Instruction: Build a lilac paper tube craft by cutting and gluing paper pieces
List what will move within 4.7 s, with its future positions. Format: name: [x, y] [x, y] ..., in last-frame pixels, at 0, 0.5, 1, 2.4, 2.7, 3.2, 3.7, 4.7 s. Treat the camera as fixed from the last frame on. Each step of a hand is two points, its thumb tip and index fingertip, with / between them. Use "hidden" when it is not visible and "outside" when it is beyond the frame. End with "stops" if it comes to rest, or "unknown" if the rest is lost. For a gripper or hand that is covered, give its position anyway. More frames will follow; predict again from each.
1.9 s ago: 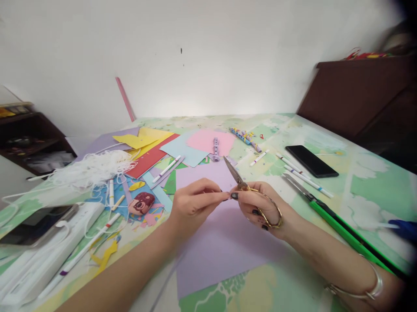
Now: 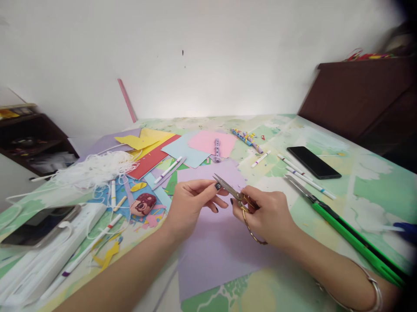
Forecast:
gold-handled scissors: [242, 199] [243, 199] [242, 198] [244, 198] [244, 198] [244, 198] [252, 189] [248, 191]
small lilac paper piece: [220, 184] [218, 183] [218, 182] [215, 186] [216, 186] [216, 186] [221, 189] [234, 196]
left hand: [219, 185]/[225, 188] [217, 184]/[223, 184] [218, 184]/[222, 184] [216, 188]/[220, 188] [217, 188]/[220, 189] [218, 188]/[220, 189] [223, 192]/[223, 192] [238, 201]/[235, 202]
right hand: [240, 203]/[247, 210] [241, 202]/[250, 210] [239, 201]/[248, 208] [241, 200]/[245, 204] [240, 200]/[245, 204] [242, 199]/[246, 204] [240, 193]/[245, 199] [236, 199]/[238, 198]

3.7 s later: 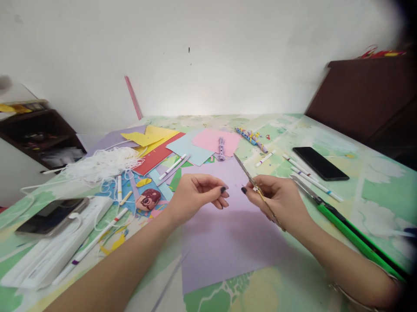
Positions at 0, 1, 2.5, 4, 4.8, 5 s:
gold-handled scissors: [257, 188] [253, 190] [243, 200] [246, 199] stops
small lilac paper piece: [226, 187] [239, 194] [228, 184] [225, 184] stops
left hand: [228, 190]/[227, 190] [243, 200]/[239, 200] [231, 184]/[232, 187] [227, 185]/[228, 185] [224, 186]/[226, 185] [224, 186]/[226, 185]
right hand: [245, 192]/[249, 198] [241, 197]/[243, 197] [239, 204]/[253, 209] [242, 202]/[254, 211] stops

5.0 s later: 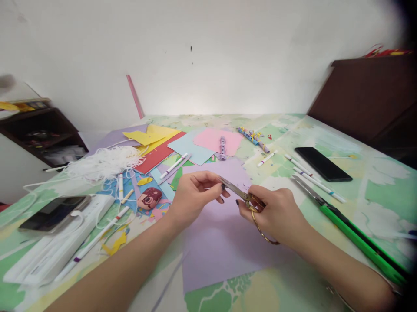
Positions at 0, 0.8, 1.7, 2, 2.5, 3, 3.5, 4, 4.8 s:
gold-handled scissors: [248, 199] [248, 199] [248, 198] [248, 199] [249, 199] [249, 199] [255, 190] [273, 180] [281, 186]
small lilac paper piece: [225, 184] [224, 184] [227, 182] [227, 182] [227, 182] [225, 184] [227, 184] [229, 185] [237, 196]
left hand: [226, 186]/[228, 185] [226, 186]/[228, 185] [229, 184]/[229, 185] [230, 183]/[230, 184] [229, 184]/[229, 185] [227, 186]/[228, 185] [226, 186]/[228, 187] [229, 186]/[230, 188] [237, 199]/[238, 202]
right hand: [245, 201]/[258, 210] [244, 202]/[258, 210] [243, 200]/[258, 210] [243, 201]/[255, 211] [243, 200]/[256, 212] [244, 202]/[257, 212] [250, 193]/[260, 201] [277, 183]/[278, 187] [241, 199]/[241, 203]

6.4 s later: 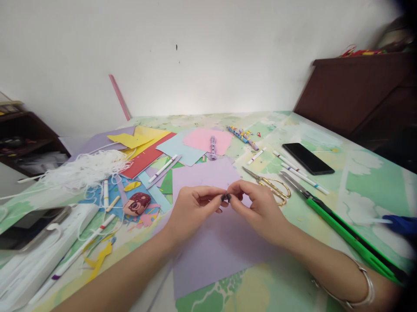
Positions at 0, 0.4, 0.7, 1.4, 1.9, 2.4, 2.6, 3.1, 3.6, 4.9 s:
small lilac paper piece: [226, 194] [227, 194] [227, 194] [225, 193] [224, 192] [224, 194] [223, 192] [221, 190] [218, 186] outside
small lilac paper piece: hidden hidden hidden hidden hidden [229, 192] [237, 183] [235, 185] hidden hidden
left hand: [226, 197]/[232, 194] [227, 200]/[231, 197] [226, 198]/[231, 197] [225, 195]/[230, 197] [223, 193]/[228, 194] [226, 197]/[228, 197] [223, 193]/[223, 194] [221, 191]/[221, 191] [217, 187]/[218, 188] outside
right hand: [233, 197]/[229, 202] [229, 196]/[228, 203] [230, 194]/[227, 201] [230, 193]/[228, 200] [233, 195]/[232, 199] [232, 197]/[230, 202] [244, 181]/[238, 181] [238, 188]/[234, 185] [241, 202]/[240, 206] [244, 276]/[247, 224]

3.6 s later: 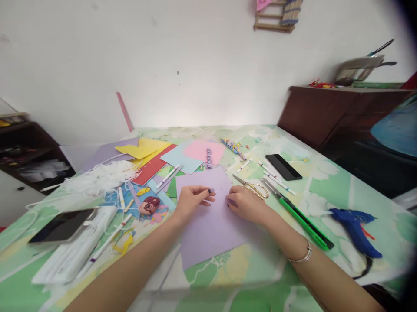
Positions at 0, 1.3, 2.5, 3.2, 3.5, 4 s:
small lilac paper piece: [214, 190] [206, 299] outside [205, 304] [209, 300] [214, 298]
small lilac paper piece: hidden hidden hidden [229, 282] [234, 293] outside
left hand: [213, 191]/[214, 191] [203, 300]/[205, 293] outside/[205, 310] [201, 304]/[204, 298] [205, 301]/[208, 296] [212, 298]/[214, 293]
right hand: [231, 203]/[230, 206] [232, 253]/[234, 217] [232, 255]/[225, 242] [235, 248]/[230, 249] [231, 281]/[218, 264] [247, 279]/[239, 275]

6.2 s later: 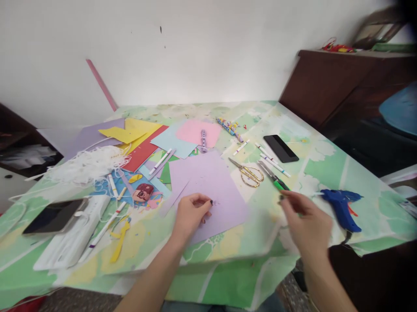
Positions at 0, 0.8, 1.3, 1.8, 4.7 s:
blue hot glue gun: [341, 205] [349, 204] [329, 224] [286, 265] hidden
small lilac paper piece: [214, 202] [217, 204] [210, 225] [211, 236] [213, 204]
left hand: [212, 203]/[212, 203] [215, 204]/[214, 205] [218, 220]/[213, 223] [217, 228]/[214, 232] [212, 206]/[212, 206]
right hand: [283, 200]/[282, 193] [343, 210]/[354, 216] unknown

